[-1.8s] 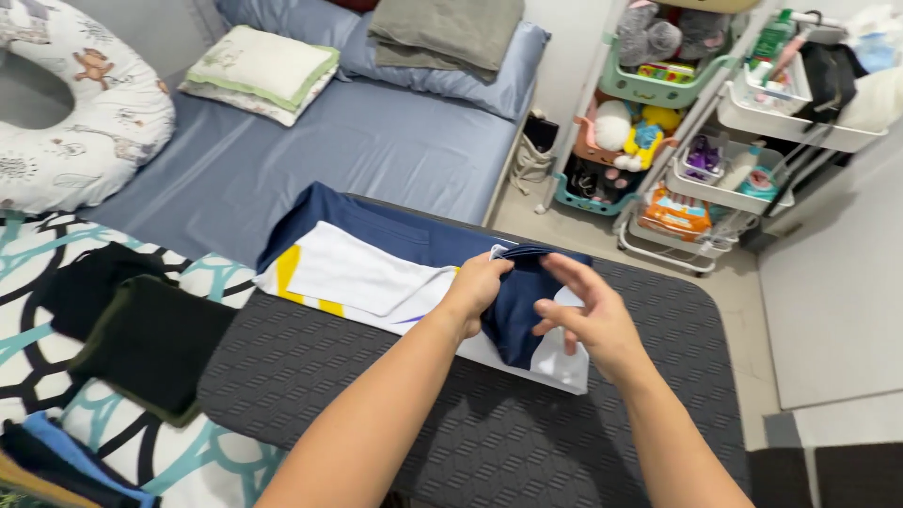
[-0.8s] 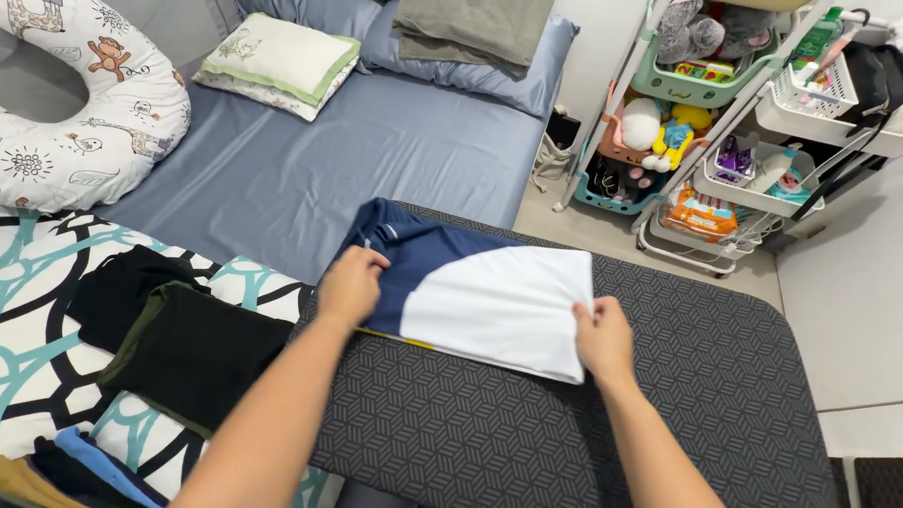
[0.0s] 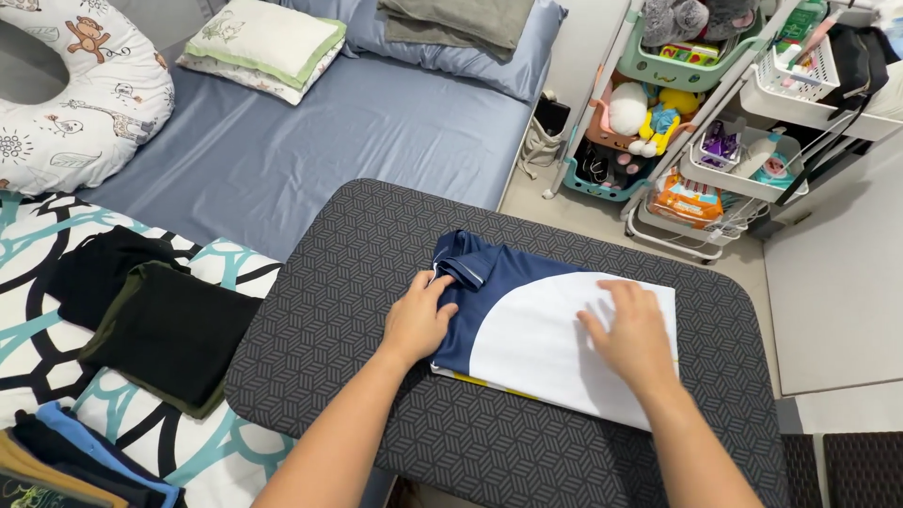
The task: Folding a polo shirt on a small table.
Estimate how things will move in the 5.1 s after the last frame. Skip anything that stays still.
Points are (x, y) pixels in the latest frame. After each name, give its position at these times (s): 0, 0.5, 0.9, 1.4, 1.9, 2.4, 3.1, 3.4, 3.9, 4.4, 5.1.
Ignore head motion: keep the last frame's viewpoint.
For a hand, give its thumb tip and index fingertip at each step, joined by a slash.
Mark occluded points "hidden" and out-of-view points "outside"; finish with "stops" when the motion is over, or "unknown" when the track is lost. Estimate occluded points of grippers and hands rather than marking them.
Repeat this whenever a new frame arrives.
navy, white and yellow polo shirt: (555, 332) (555, 332) (555, 332) (555, 332) (555, 332) (557, 324) (556, 326) (573, 317) (582, 312) (559, 331) (514, 336)
left hand: (451, 304)/(448, 281) (461, 310)/(448, 266) (454, 296)/(445, 253) (511, 294)/(489, 237) (507, 351)/(502, 299) (428, 306)/(404, 297) (446, 294)/(454, 294) (463, 313)/(463, 275) (504, 271)/(514, 231) (543, 191)/(554, 170) (503, 218)/(484, 206)
right hand: (581, 314)/(604, 285) (493, 294)/(492, 274) (492, 277)/(501, 243) (649, 322)/(685, 298) (610, 377)/(654, 338) (527, 403)/(567, 338) (471, 330)/(469, 282) (514, 276)/(513, 260) (651, 253)/(630, 239) (695, 224)/(659, 205) (596, 255)/(607, 243)

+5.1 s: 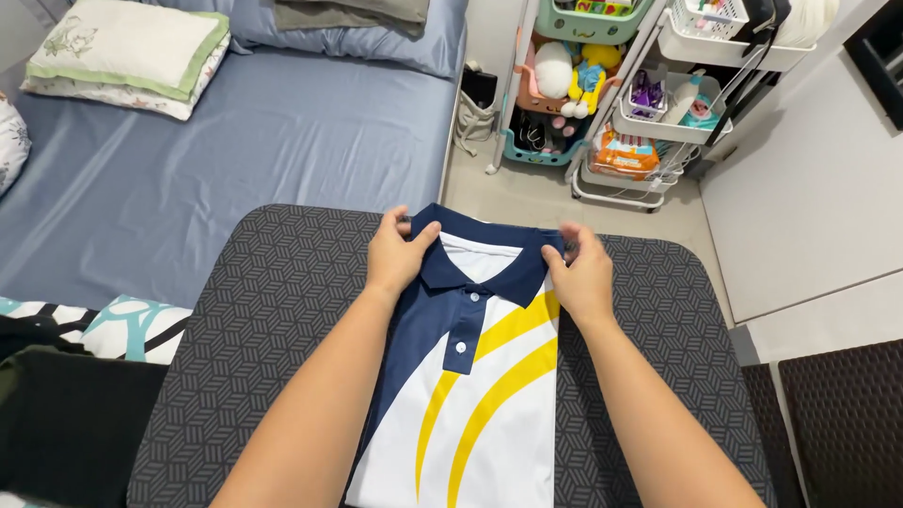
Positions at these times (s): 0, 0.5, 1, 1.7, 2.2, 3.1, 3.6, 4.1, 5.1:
left hand: (436, 229)/(413, 217) (471, 319)/(458, 270) (451, 442)/(445, 383) (439, 312)/(418, 264) (411, 426)/(392, 365) (436, 252)/(415, 249) (416, 306)/(386, 289) (400, 354)/(394, 335) (419, 298)/(391, 282)
right hand: (540, 253)/(550, 237) (480, 300)/(518, 261) (455, 434)/(477, 378) (516, 314)/(564, 273) (529, 441)/(572, 388) (531, 268)/(548, 269) (537, 298)/(581, 260) (544, 360)/(592, 313) (545, 303)/(551, 285)

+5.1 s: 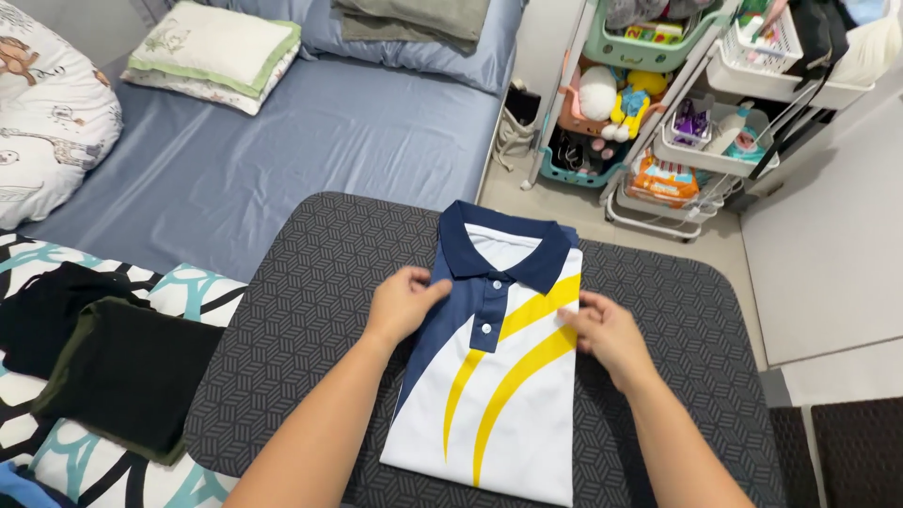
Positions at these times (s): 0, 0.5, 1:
navy, white and yellow polo shirt: (491, 353) (487, 356) (348, 417)
left hand: (447, 290)/(421, 274) (454, 320)/(458, 298) (334, 363)/(324, 298)
right hand: (566, 308)/(573, 293) (517, 323)/(534, 301) (387, 330)/(388, 283)

